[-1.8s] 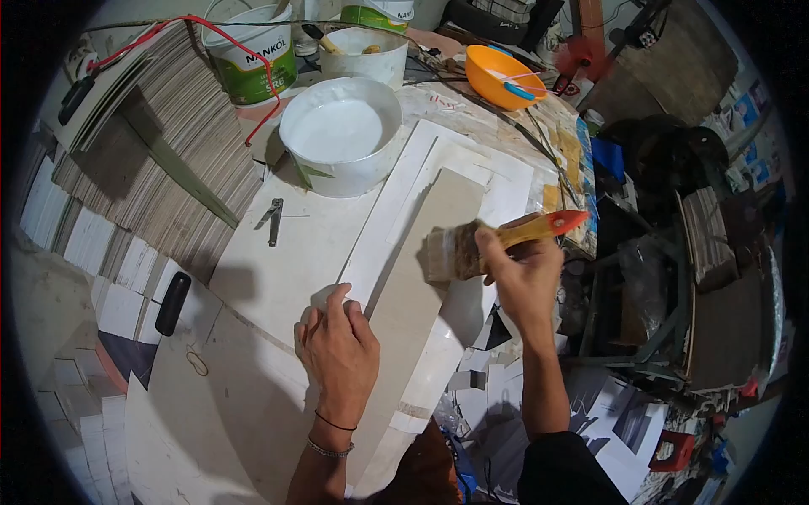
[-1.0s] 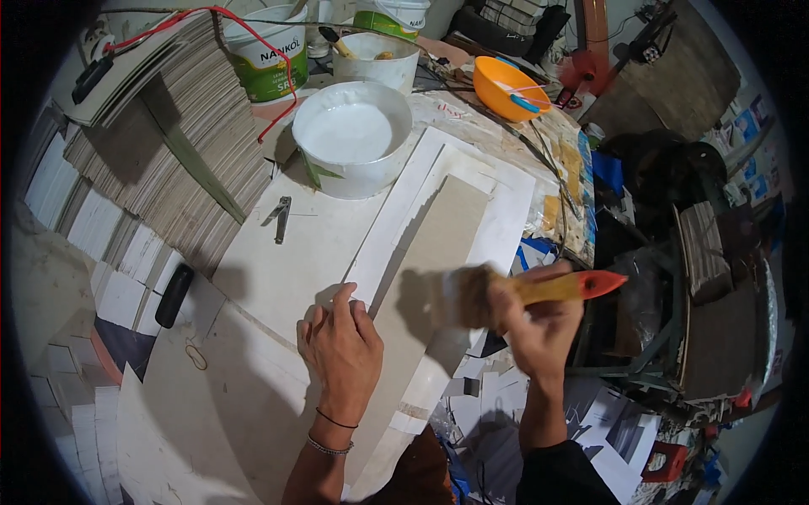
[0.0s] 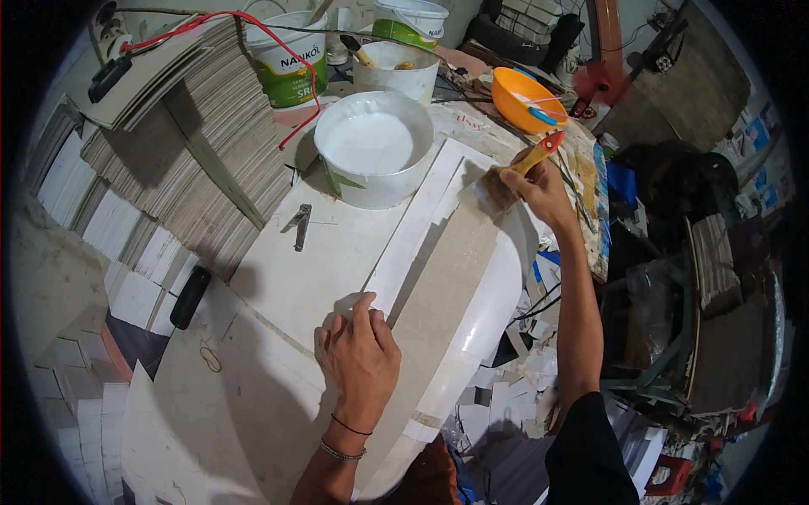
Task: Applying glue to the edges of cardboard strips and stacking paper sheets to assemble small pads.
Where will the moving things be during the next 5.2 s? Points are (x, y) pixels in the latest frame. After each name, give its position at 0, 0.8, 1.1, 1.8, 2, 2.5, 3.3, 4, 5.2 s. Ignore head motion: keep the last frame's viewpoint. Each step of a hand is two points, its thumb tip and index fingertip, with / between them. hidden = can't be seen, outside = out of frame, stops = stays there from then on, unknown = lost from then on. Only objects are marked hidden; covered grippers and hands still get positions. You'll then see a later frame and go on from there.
paintbrush with red-tipped yellow handle: (516, 172) (413, 460) (399, 448) (398, 444) (393, 450) (484, 400) (467, 333) (450, 353) (480, 283)
left hand: (376, 317)/(369, 297) (382, 305)/(368, 284) (384, 303)/(368, 283) (313, 408)/(297, 381) (345, 454)/(347, 440) (389, 452)/(363, 438) (393, 452)/(378, 435) stops
right hand: (504, 170)/(512, 165) (449, 459)/(410, 433) (421, 451)/(386, 423) (426, 449)/(393, 422) (429, 451)/(386, 421) (466, 424)/(463, 398) (435, 346)/(447, 334) (421, 366)/(433, 353) (463, 290)/(474, 278)

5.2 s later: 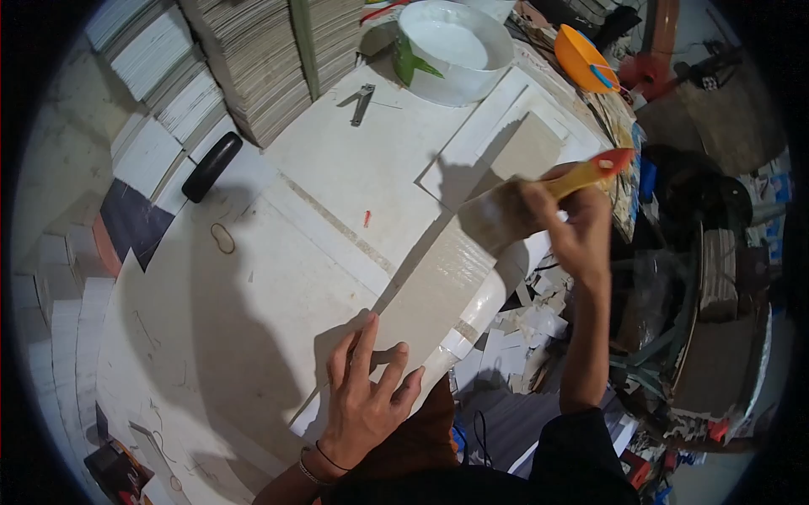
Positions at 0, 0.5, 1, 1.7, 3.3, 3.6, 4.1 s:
paintbrush with red-tipped yellow handle: (544, 192) (550, 271) (505, 268) (499, 238) (438, 200) (437, 202) (505, 143)
right hand: (527, 194)/(537, 186) (522, 303)/(545, 259) (494, 263)/(506, 254) (501, 224)/(509, 218) (414, 263)/(414, 222) (432, 244)/(439, 215) (486, 172)/(490, 149)

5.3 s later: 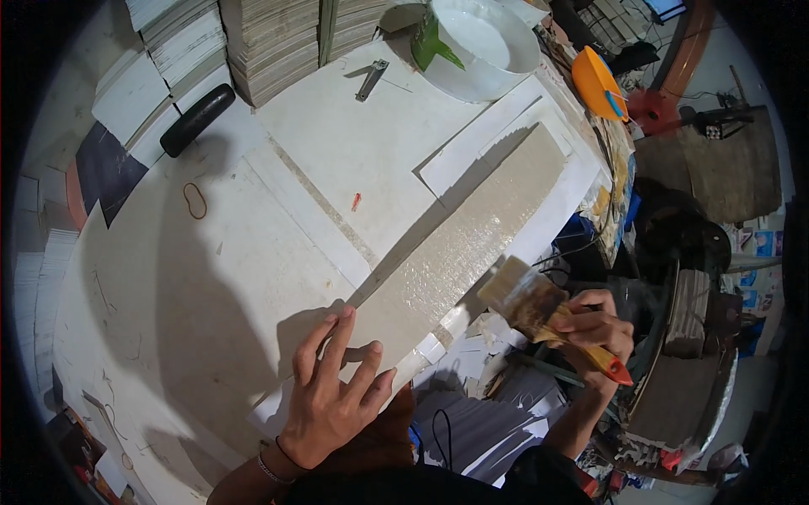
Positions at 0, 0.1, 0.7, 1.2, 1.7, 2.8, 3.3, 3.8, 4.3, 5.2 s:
paintbrush with red-tipped yellow handle: (556, 323) (565, 322) (489, 345) (538, 361) (576, 239) (527, 7) (505, 19) (510, 34) stops
grey and white cardboard strip: hidden hidden hidden hidden hidden hidden hidden hidden (321, 384) (206, 341)
left hand: (382, 376)/(371, 351) (382, 375)/(371, 350) (379, 373)/(371, 348) (377, 373)/(371, 346) (376, 373)/(370, 349) (388, 375)/(371, 348) (386, 375)/(372, 348) (382, 371)/(368, 345) (198, 384)/(177, 355) (223, 402)/(197, 368)
right hand: (541, 351)/(564, 337) (543, 354)/(573, 342) (488, 376)/(502, 366) (523, 372)/(566, 346) (573, 225)/(576, 221) outside/(509, 2) (534, 21)/(531, 37) (562, 61)/(569, 71) (270, 448)/(309, 377) (214, 381)/(192, 348)

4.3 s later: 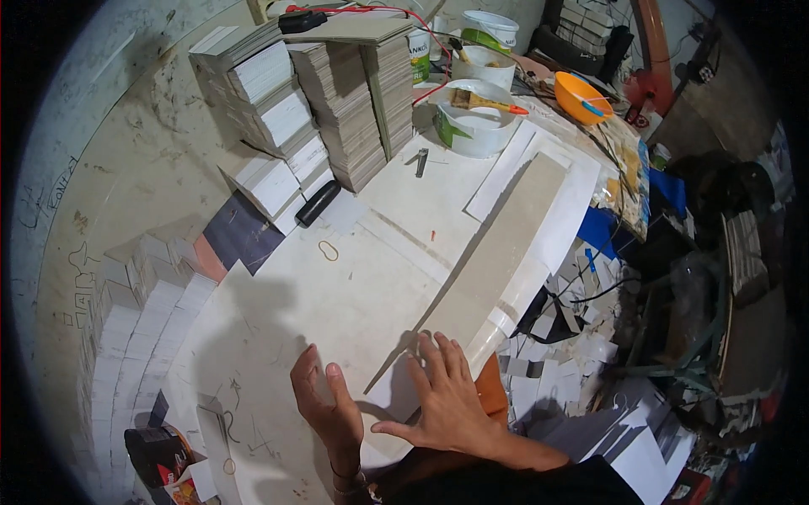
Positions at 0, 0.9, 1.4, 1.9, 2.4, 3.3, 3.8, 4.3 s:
grey and white cardboard strip: (423, 360) (341, 331) (356, 342) hidden hidden hidden hidden hidden
grey and white cardboard strip: hidden hidden (432, 340) (344, 335) (367, 335) hidden hidden hidden
grey and white cardboard strip: hidden hidden hidden hidden (446, 337) (374, 331) hidden hidden
grey and white cardboard strip: hidden hidden hidden hidden hidden (448, 331) (364, 337) (371, 331)
left hand: (329, 368)/(313, 351) (344, 394)/(325, 369) (363, 392)/(346, 362) (362, 380)/(330, 354) (372, 375)/(349, 352) (377, 374)/(349, 346) (377, 375)/(339, 343) (378, 375)/(357, 354)
right hand: (382, 418)/(414, 358) (343, 362)/(330, 337) (390, 396)/(414, 348) (344, 344)/(343, 333) (408, 403)/(424, 354) (408, 400)/(417, 345) (370, 309)/(373, 307) (420, 397)/(418, 347)

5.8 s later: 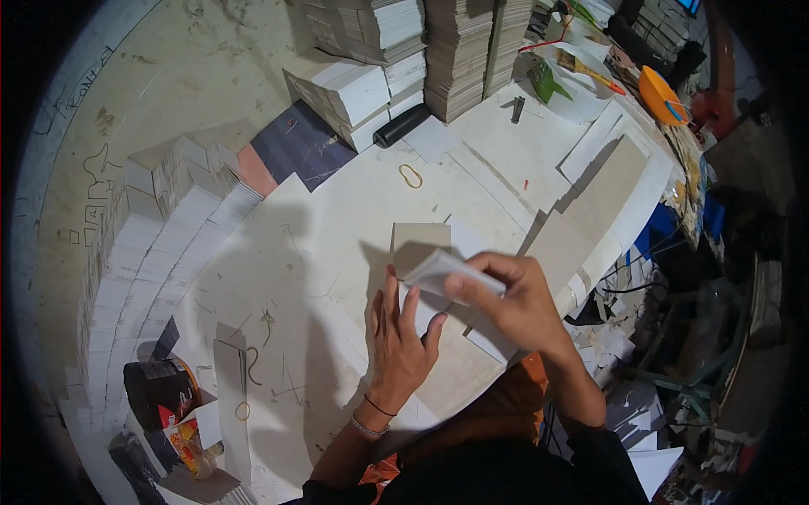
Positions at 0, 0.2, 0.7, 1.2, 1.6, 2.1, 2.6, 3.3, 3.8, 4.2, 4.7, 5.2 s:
grey and white cardboard strip: (427, 259) (452, 259) (452, 211) (455, 213) (429, 237) (428, 255) hidden hidden hidden hidden hidden hidden
grey and white cardboard strip: hidden hidden (498, 186) (498, 186) (498, 186) (479, 201) (490, 192) (450, 265) hidden hidden hidden hidden
grey and white cardboard strip: hidden hidden hidden hidden hidden hidden hidden (528, 278) (464, 243) (450, 261) hidden hidden
grey and white cardboard strip: hidden hidden hidden hidden hidden hidden hidden hidden hidden (534, 265) (469, 244) (450, 267)
left hand: (440, 318)/(412, 279) (438, 319)/(418, 289) (440, 317)/(420, 294) (442, 315)/(411, 279) (439, 317)/(399, 281) (446, 322)/(414, 276) (442, 317)/(428, 284) (451, 322)/(425, 282) (446, 313)/(415, 272) (447, 315)/(430, 277) (445, 312)/(421, 279) (447, 316)/(426, 272)
right hand: (457, 273)/(451, 274) (490, 280)/(484, 254) (443, 268)/(450, 246) (438, 269)/(446, 235) (439, 271)/(428, 245) (455, 277)/(464, 208) (512, 212)/(499, 193) (485, 330)/(514, 268) (462, 287)/(457, 241) (483, 299)/(517, 242) (494, 277)/(491, 245) (483, 332)/(516, 277)

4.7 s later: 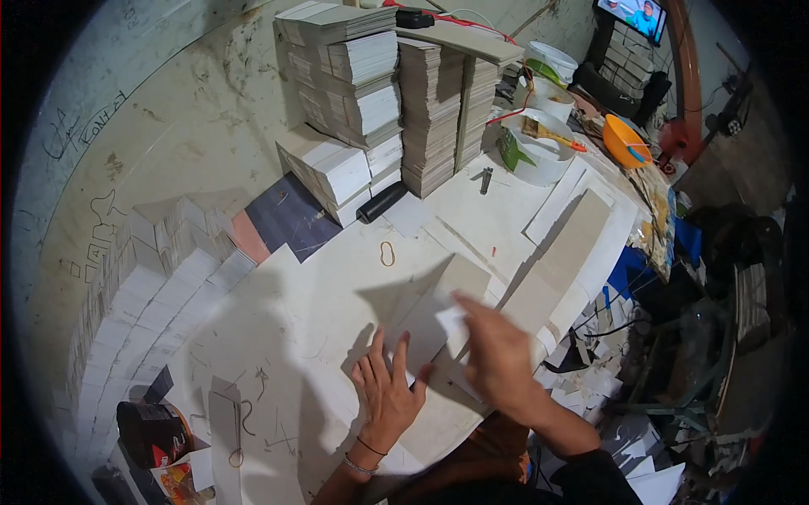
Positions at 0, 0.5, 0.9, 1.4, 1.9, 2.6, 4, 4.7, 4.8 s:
grey and white cardboard strip: (440, 309) (426, 329) hidden hidden hidden hidden hidden hidden hidden
grey and white cardboard strip: hidden (512, 324) (434, 311) (431, 327) hidden hidden hidden hidden hidden
grey and white cardboard strip: hidden hidden (521, 318) (515, 324) (415, 332) (427, 325) hidden hidden hidden
grey and white cardboard strip: hidden hidden hidden hidden (522, 317) (513, 297) hidden hidden hidden
grey and white cardboard strip: hidden hidden hidden hidden hidden hidden (519, 316) (437, 318) (434, 325)
left hand: (424, 370)/(401, 342) (426, 374)/(404, 335) (424, 376)/(397, 339) (429, 374)/(407, 338) (423, 371)/(387, 343) (421, 370)/(401, 342) (434, 377)/(406, 339) stops
right hand: (463, 337)/(458, 309) (460, 386)/(488, 334) (442, 338)/(436, 312) (465, 389)/(482, 338) (423, 334)/(422, 307) (481, 341)/(486, 309) (471, 363)/(493, 312) (450, 301)/(463, 272) (470, 328)/(490, 283)

